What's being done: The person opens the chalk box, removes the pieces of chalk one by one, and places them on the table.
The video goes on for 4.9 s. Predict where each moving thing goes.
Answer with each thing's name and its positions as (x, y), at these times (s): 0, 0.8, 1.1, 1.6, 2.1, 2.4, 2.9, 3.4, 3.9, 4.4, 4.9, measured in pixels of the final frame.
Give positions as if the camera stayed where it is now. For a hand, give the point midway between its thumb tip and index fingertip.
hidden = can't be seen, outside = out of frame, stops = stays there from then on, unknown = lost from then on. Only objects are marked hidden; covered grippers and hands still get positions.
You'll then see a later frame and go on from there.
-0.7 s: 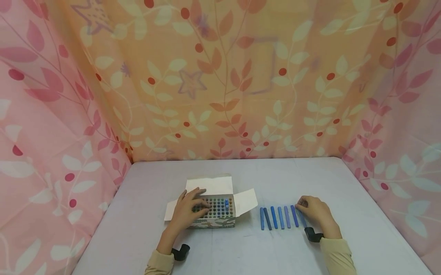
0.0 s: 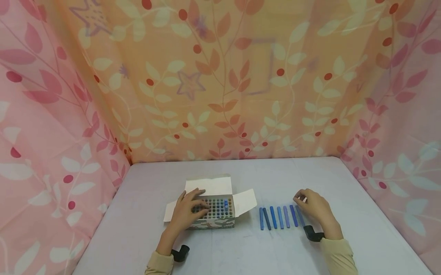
grey-blue chalk stick: hidden hidden hidden hidden hidden hidden (227, 204) (228, 202) (234, 198) (250, 195) (264, 191)
right hand: (295, 202) (260, 195) (247, 198) (228, 206) (226, 209) (226, 208) (225, 209) (227, 204) (235, 195) (251, 190) (268, 187)

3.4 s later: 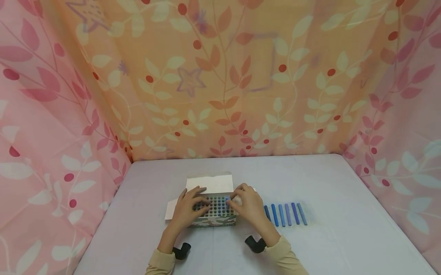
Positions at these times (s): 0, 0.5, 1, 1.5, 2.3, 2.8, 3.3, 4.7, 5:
grey-blue chalk stick: (229, 201) (235, 196) (252, 194) (266, 191) (301, 199) (312, 203) (315, 208) (315, 218) (311, 217)
right hand: (228, 202) (237, 193) (253, 189) (270, 186) (303, 192) (312, 197) (315, 202) (314, 209) (309, 207)

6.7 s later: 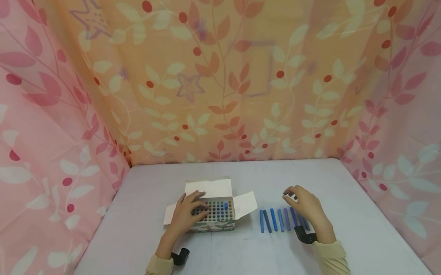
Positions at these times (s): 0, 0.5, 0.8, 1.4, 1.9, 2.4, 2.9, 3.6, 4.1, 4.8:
bright blue chalk stick: (226, 206) (226, 206) (226, 206) (226, 206) (226, 205) (226, 203) (243, 199) (282, 193) (301, 195) (312, 210)
right hand: (283, 198) (253, 196) (236, 202) (225, 209) (225, 207) (227, 200) (245, 195) (288, 186) (306, 190) (314, 201)

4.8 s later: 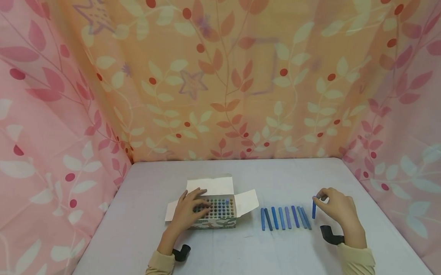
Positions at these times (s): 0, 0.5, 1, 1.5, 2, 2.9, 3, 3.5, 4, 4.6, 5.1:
bright blue chalk stick: (314, 209) (314, 218) (313, 218) (312, 218) stops
right hand: (316, 200) (314, 208) (311, 209) (309, 210) (309, 207) (281, 190) (277, 188) (258, 185) (235, 195) (227, 203) (227, 201)

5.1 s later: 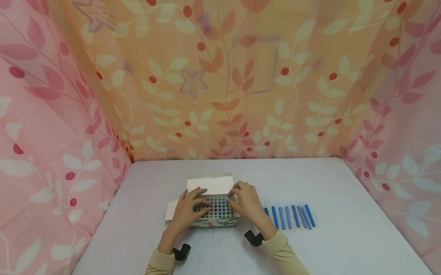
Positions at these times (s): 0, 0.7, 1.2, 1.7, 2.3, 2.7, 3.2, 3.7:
periwinkle chalk stick: (229, 201) (234, 189) (253, 183) (271, 185) (293, 192) (306, 196) (318, 208) hidden
right hand: (227, 200) (236, 186) (257, 181) (276, 181) (297, 186) (310, 189) (318, 201) unknown

